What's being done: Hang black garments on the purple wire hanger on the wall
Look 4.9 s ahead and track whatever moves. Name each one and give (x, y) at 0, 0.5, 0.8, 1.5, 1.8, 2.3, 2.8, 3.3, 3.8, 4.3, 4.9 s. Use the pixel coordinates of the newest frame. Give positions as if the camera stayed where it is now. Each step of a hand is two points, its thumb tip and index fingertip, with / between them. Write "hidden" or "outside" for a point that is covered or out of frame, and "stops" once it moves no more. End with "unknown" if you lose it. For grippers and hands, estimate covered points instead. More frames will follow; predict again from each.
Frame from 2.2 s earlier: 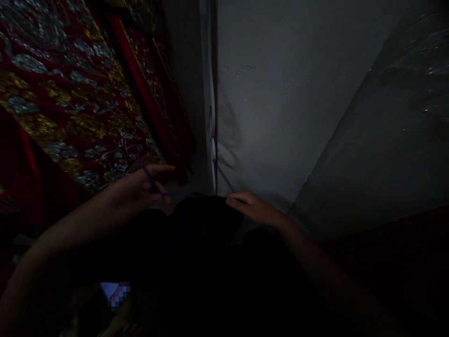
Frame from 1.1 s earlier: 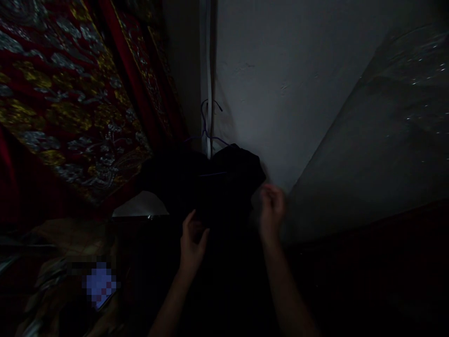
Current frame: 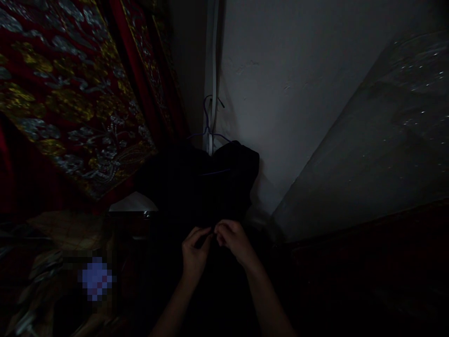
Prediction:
black short-sleeved garment: (213, 234) (209, 232) (209, 233) (196, 243) (210, 271) (221, 255) (198, 245) (210, 232) (213, 232) (210, 231) (203, 245)
purple wire hanger: (210, 144) (210, 144) (210, 144) (210, 144) (210, 144) (210, 144) (217, 148) (213, 144) (210, 147) (210, 144) (187, 171)
left hand: (211, 235)/(214, 230) (197, 220)/(201, 220) (203, 167)/(208, 159) unknown
right hand: (217, 226)/(215, 232) (217, 156)/(213, 162) (212, 162)/(212, 169) (209, 217)/(207, 222) (205, 219)/(205, 208) (236, 169)/(230, 163) (229, 166)/(239, 175) (258, 152)/(257, 147) unknown

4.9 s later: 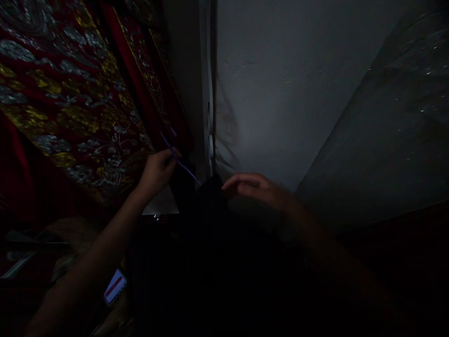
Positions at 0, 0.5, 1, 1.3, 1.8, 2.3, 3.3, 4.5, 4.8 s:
black short-sleeved garment: (207, 248) (198, 260) (209, 218) (215, 236) (205, 238) (215, 239) (199, 241) (216, 262) (203, 260)
purple wire hanger: (188, 175) (198, 196) (218, 128) (214, 147) stops
left hand: (175, 161)/(182, 160) (230, 182)/(235, 175) unknown
right hand: (237, 182)/(222, 185) (215, 205)/(220, 175) (238, 164)/(251, 129) (229, 193)/(236, 174) (214, 227)/(216, 242) (216, 199)/(215, 209) (209, 199)/(210, 206) (237, 170)/(229, 165) (233, 177)/(230, 181)

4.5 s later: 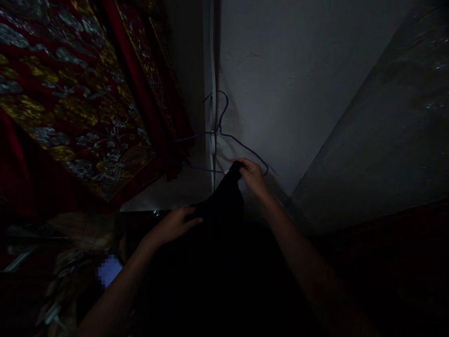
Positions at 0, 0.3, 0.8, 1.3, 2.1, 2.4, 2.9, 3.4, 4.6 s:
black short-sleeved garment: (217, 257) (205, 255) (214, 245) (211, 243) (225, 236) (224, 230) (235, 223) hidden (215, 234)
purple wire hanger: (217, 150) (217, 150) (228, 147) (226, 148) (218, 144) (218, 143) (235, 125) hidden (211, 144)
left hand: (203, 221)/(201, 224) (172, 210)/(168, 212) (175, 190)/(166, 198) (188, 151)/(190, 144) (194, 147)/(198, 137) (179, 148)/(181, 147) (169, 117)/(176, 124) unknown
right hand: (238, 166)/(231, 162) (234, 173)/(231, 177) (256, 168)/(261, 175) (251, 176)/(252, 182) unknown

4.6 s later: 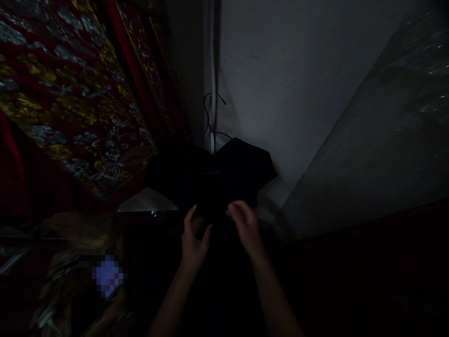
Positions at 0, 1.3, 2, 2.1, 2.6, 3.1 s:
black short-sleeved garment: (214, 234) (211, 235) (211, 237) (210, 237) (205, 244) (218, 273)
left hand: (209, 225)/(196, 209) (204, 225)/(207, 227) (210, 155)/(213, 157) (202, 150)/(204, 152) (162, 195)/(167, 201) (215, 205)/(218, 201)
right hand: (235, 202)/(234, 206) (213, 171)/(214, 178) (214, 159)/(217, 167) (212, 165)/(214, 172) (219, 208)/(219, 215) (216, 212)/(209, 210)

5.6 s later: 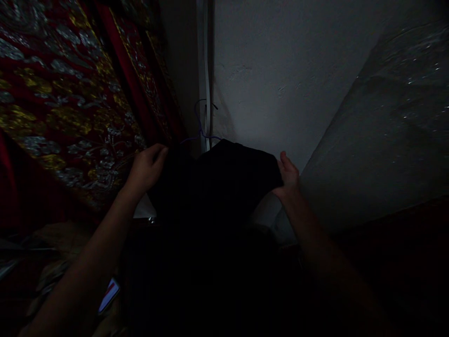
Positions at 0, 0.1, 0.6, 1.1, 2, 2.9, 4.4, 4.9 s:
black short-sleeved garment: (214, 234) (215, 229) (193, 245) (202, 231) (200, 234) (208, 240) (193, 249) (212, 279)
purple wire hanger: (205, 145) (204, 138) (182, 186) (229, 149) (210, 147) stops
left hand: (168, 150)/(171, 152) (178, 147)/(175, 150) (197, 167)/(204, 176) unknown
right hand: (279, 148)/(250, 155) (278, 139)/(251, 143) (217, 207)/(215, 175) (245, 181)/(251, 152) (209, 219)/(214, 232) (214, 214)/(214, 221) (212, 207)/(214, 214) (205, 217)/(205, 207)

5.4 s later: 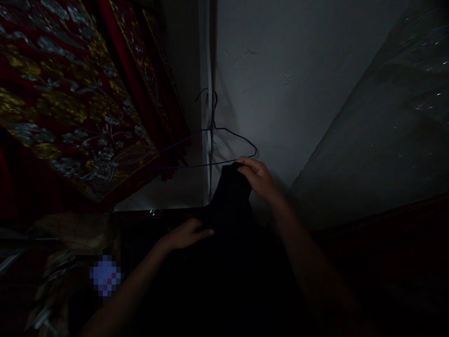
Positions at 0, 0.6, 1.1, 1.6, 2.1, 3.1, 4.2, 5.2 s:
black short-sleeved garment: (221, 257) (208, 244) (212, 236) (218, 231) (216, 230) (181, 251) (216, 232) (211, 233)
purple wire hanger: (212, 145) (226, 142) (223, 145) (214, 143) (213, 142) hidden (208, 139) (208, 139)
right hand: (236, 168)/(234, 169) (250, 158)/(258, 170) (257, 164)/(249, 163) unknown

